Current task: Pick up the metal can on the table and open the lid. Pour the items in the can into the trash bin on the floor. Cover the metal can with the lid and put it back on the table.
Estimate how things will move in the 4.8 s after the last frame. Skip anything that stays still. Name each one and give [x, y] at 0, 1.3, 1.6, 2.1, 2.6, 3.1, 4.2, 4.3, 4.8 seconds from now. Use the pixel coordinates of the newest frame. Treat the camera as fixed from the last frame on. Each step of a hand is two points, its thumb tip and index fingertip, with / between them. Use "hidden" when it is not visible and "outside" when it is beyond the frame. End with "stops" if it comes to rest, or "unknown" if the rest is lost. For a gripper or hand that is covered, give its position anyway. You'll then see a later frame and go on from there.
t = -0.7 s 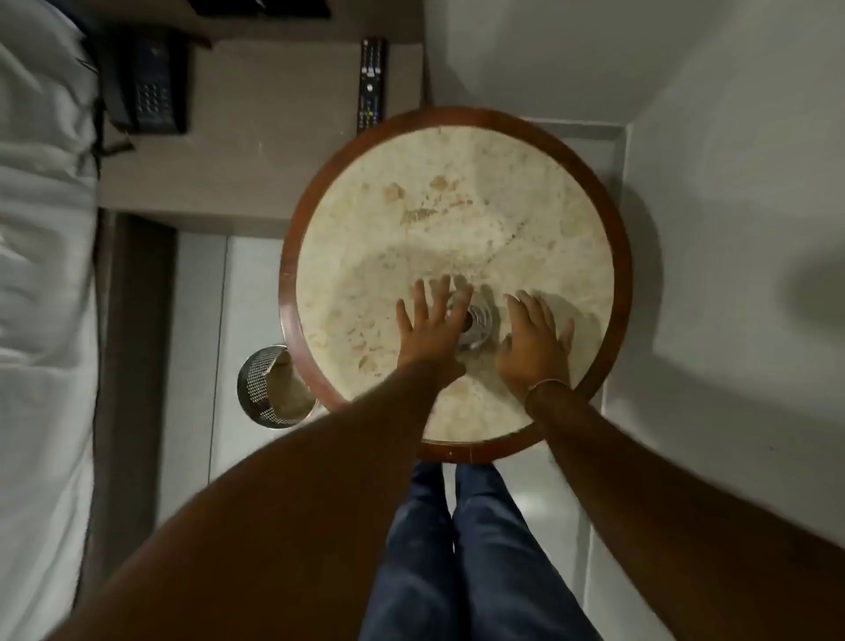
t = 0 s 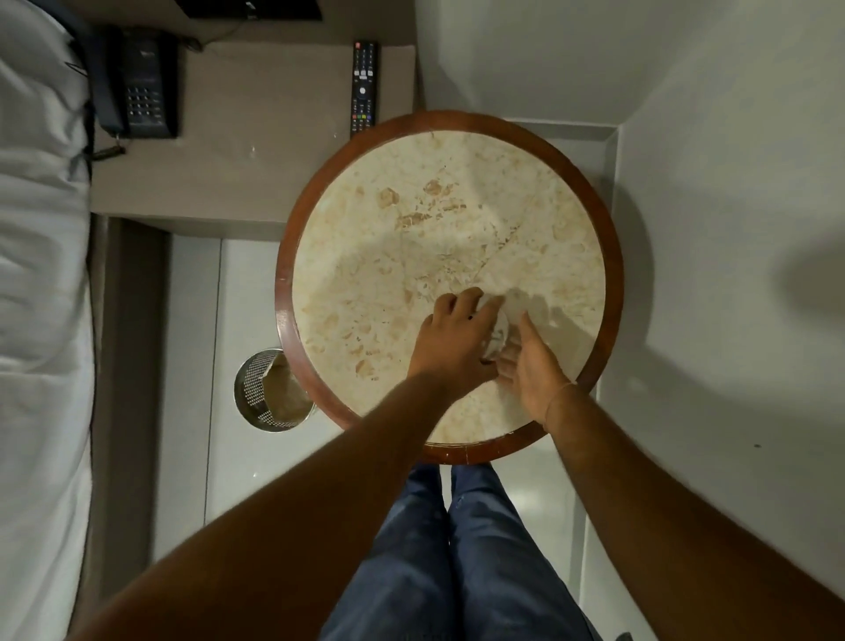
small metal can: [496, 337] [286, 404] [240, 409] [243, 413] [240, 410] [238, 413] [297, 395] [316, 385] [414, 347]
round metal lid with hole: [483, 330] [298, 534] [301, 543] [291, 523] [287, 515] [290, 504] [235, 434] [269, 412] [394, 349]
left hand: [495, 367]/[494, 296] [327, 518]/[278, 508] [322, 529]/[276, 522] [309, 508]/[266, 510] [305, 503]/[264, 503] [309, 494]/[268, 492] [267, 434]/[225, 398] [301, 419]/[259, 373] [429, 375]/[401, 309]
right hand: [517, 314]/[486, 327] [247, 381]/[276, 372] [212, 429]/[228, 400] [223, 441]/[232, 396] [229, 438]/[226, 393] [224, 438]/[222, 395] [278, 372]/[281, 384] [302, 366]/[297, 377] [418, 321]/[395, 331]

